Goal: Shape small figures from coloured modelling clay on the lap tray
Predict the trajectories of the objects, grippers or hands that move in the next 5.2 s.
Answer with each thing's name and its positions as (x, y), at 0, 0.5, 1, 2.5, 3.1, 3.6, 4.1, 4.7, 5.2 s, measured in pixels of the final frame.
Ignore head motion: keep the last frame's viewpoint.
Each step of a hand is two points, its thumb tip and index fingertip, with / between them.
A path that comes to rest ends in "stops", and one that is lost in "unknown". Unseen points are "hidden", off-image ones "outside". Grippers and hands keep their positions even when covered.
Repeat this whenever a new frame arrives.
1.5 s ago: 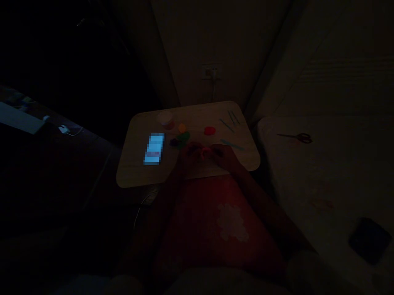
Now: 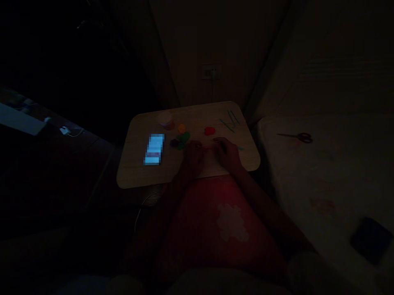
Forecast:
right hand: (216, 145)/(213, 142) (213, 147)/(211, 150) (214, 146)/(212, 147) (215, 146)/(211, 145) (215, 147)/(213, 148) (215, 145)/(213, 148) (213, 149)/(210, 148) (212, 149)/(208, 147) (210, 149)/(216, 155)

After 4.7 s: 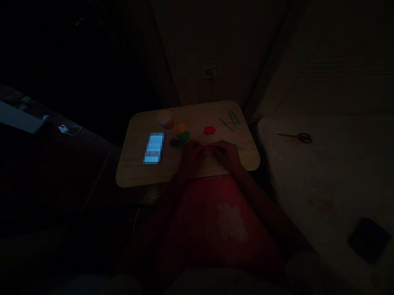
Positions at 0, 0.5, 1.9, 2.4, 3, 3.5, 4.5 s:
right hand: (211, 148)/(208, 147) (209, 149)/(216, 154) (213, 147)/(208, 145) (212, 152)/(209, 150) stops

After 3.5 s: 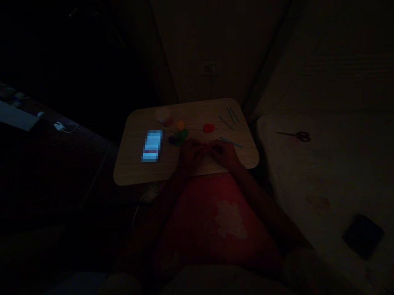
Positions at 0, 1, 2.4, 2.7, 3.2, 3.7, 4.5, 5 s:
left hand: (206, 151)/(207, 147) (205, 149)/(205, 149) (203, 150)/(203, 149) (203, 152)/(203, 151) (203, 151)/(203, 150) (203, 151)/(202, 150) (203, 149)/(201, 151) (201, 149)/(202, 147)
right hand: (209, 150)/(206, 148) (208, 147)/(208, 149) (209, 150)/(211, 154) (206, 152)/(207, 153) (208, 150)/(210, 153) (208, 151)/(210, 154) stops

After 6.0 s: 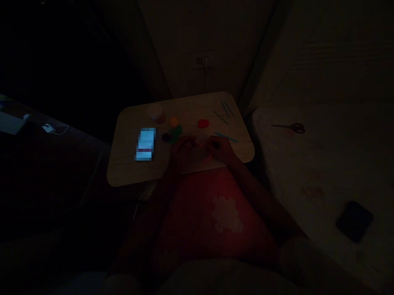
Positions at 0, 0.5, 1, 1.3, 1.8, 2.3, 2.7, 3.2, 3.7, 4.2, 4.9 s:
thin red clay strip: (201, 143) (198, 143) (197, 140) (195, 137) (198, 136) (198, 136) (198, 137) (198, 140) stops
left hand: (192, 143)/(194, 140) (195, 144)/(192, 144) (189, 146)/(189, 141) (182, 144)/(181, 141) (174, 146)/(175, 145) (194, 144)/(195, 140) (194, 145)/(198, 143) (199, 147)/(198, 144) (197, 150)/(198, 143) (194, 145)/(196, 143) (195, 146)/(196, 142)
right hand: (204, 146)/(209, 150) (206, 143)/(202, 141) (208, 140)/(204, 138) (203, 134)/(197, 134) (212, 131)/(205, 129) (212, 136)/(204, 134) (209, 135)/(202, 135) (203, 142)/(198, 142) (198, 149)/(198, 146) (201, 144)/(199, 143) (201, 145)/(197, 144)

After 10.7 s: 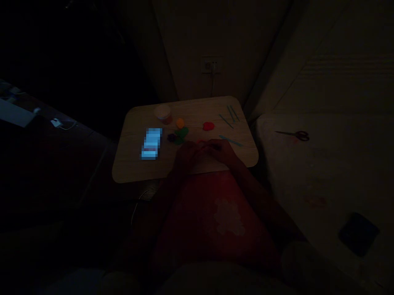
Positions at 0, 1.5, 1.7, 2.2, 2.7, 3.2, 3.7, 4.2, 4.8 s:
thin red clay strip: (201, 143) (201, 144) (201, 144) (203, 144) (205, 144) (204, 144) (197, 145) (188, 146) (186, 145)
left hand: (203, 151)/(203, 152) (203, 150)/(204, 146) (203, 149)/(204, 145) (201, 152)/(202, 147) (204, 155)/(206, 154) (197, 153)/(200, 153) (195, 149)/(192, 144) (178, 153)/(180, 149) (179, 152)/(178, 147)
right hand: (204, 149)/(202, 150) (206, 150)/(202, 148) (206, 150)/(201, 149) (211, 148)/(204, 146) (216, 144)/(210, 143) (217, 143)/(211, 143) (205, 145)/(206, 145) (198, 139)/(193, 139) (195, 143)/(191, 139)

